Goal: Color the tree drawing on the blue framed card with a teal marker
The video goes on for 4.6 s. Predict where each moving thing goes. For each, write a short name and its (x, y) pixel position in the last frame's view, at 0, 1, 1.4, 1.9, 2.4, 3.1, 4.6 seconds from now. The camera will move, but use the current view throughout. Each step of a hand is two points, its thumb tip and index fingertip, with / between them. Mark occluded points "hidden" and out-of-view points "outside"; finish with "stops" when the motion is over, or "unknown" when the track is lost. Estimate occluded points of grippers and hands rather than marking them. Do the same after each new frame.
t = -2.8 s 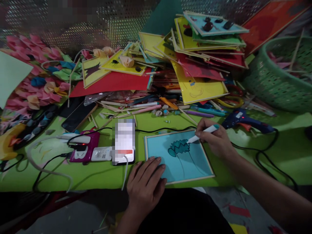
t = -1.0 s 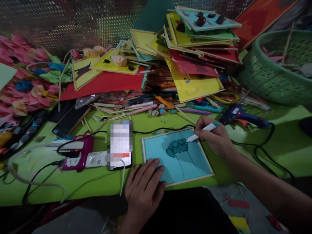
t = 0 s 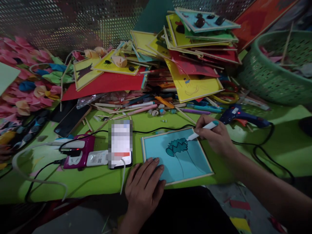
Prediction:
white marker with teal tip: (203, 130) (202, 132) (202, 132) (203, 133) (202, 133) (203, 133) (210, 128)
right hand: (194, 130)/(199, 133) (194, 132)/(198, 135) (194, 132)/(198, 134) (194, 133)/(198, 135) (194, 133)/(198, 136) (194, 134)/(199, 136) (201, 126)/(206, 129)

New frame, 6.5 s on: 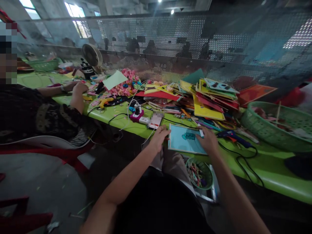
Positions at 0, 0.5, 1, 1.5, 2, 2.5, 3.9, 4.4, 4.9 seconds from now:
blue framed card with tree drawing: (187, 140) (188, 135) (189, 124) stops
white marker with teal tip: (201, 133) (205, 123) (206, 130) (203, 129) (200, 127) (200, 128) (200, 129) stops
left hand: (168, 126)/(167, 126) (180, 126)/(181, 126) (178, 118)/(180, 117) (179, 118)/(180, 118) (181, 121)/(181, 119) stops
right hand: (196, 134)/(196, 129) (205, 129)/(203, 125) (204, 132)/(205, 128) (203, 129)/(201, 128) (202, 128)/(199, 127) (201, 128)/(199, 127) (201, 129)/(199, 128) stops

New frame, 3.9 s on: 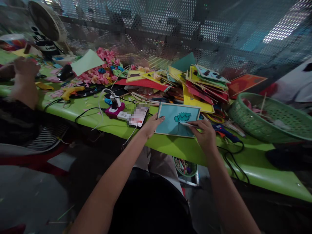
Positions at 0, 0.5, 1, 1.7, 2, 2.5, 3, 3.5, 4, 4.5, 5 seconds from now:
white marker with teal tip: (189, 125) (188, 125) (189, 128) (188, 129) (188, 128) (188, 129) (188, 128) (188, 129) (188, 131) (187, 132) (187, 133)
right hand: (190, 126)/(187, 124) (189, 126)/(187, 124) (189, 127)/(187, 126) (189, 129)/(187, 128) (189, 129)/(187, 127) (189, 129)/(186, 128) (190, 128)/(187, 127) (189, 129)/(186, 127) (188, 131)/(185, 130) (188, 132)/(186, 131) (186, 134)/(185, 133)

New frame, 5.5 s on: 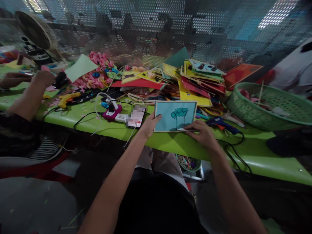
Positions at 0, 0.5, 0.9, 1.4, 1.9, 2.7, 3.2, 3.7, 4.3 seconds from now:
white marker with teal tip: (186, 129) (190, 127) (185, 130) (186, 128) (184, 129) hidden hidden (189, 125) (186, 122)
left hand: (164, 116)/(165, 112) (166, 118)/(165, 111) (166, 118)/(165, 112) (166, 118)/(165, 113) (165, 118)/(165, 112) (165, 118)/(165, 119) (163, 116)/(166, 124) (162, 118)/(163, 119) (162, 117)/(162, 115)

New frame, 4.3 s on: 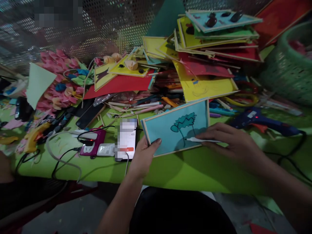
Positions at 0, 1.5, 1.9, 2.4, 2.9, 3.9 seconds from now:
white marker with teal tip: (202, 140) (200, 142) (200, 145) (199, 142) (199, 140) (197, 129)
right hand: (205, 139)/(196, 139) (202, 140)/(195, 140) (202, 143)/(196, 144) (202, 142)/(195, 142) (201, 139)/(194, 140) (199, 129)/(190, 128)

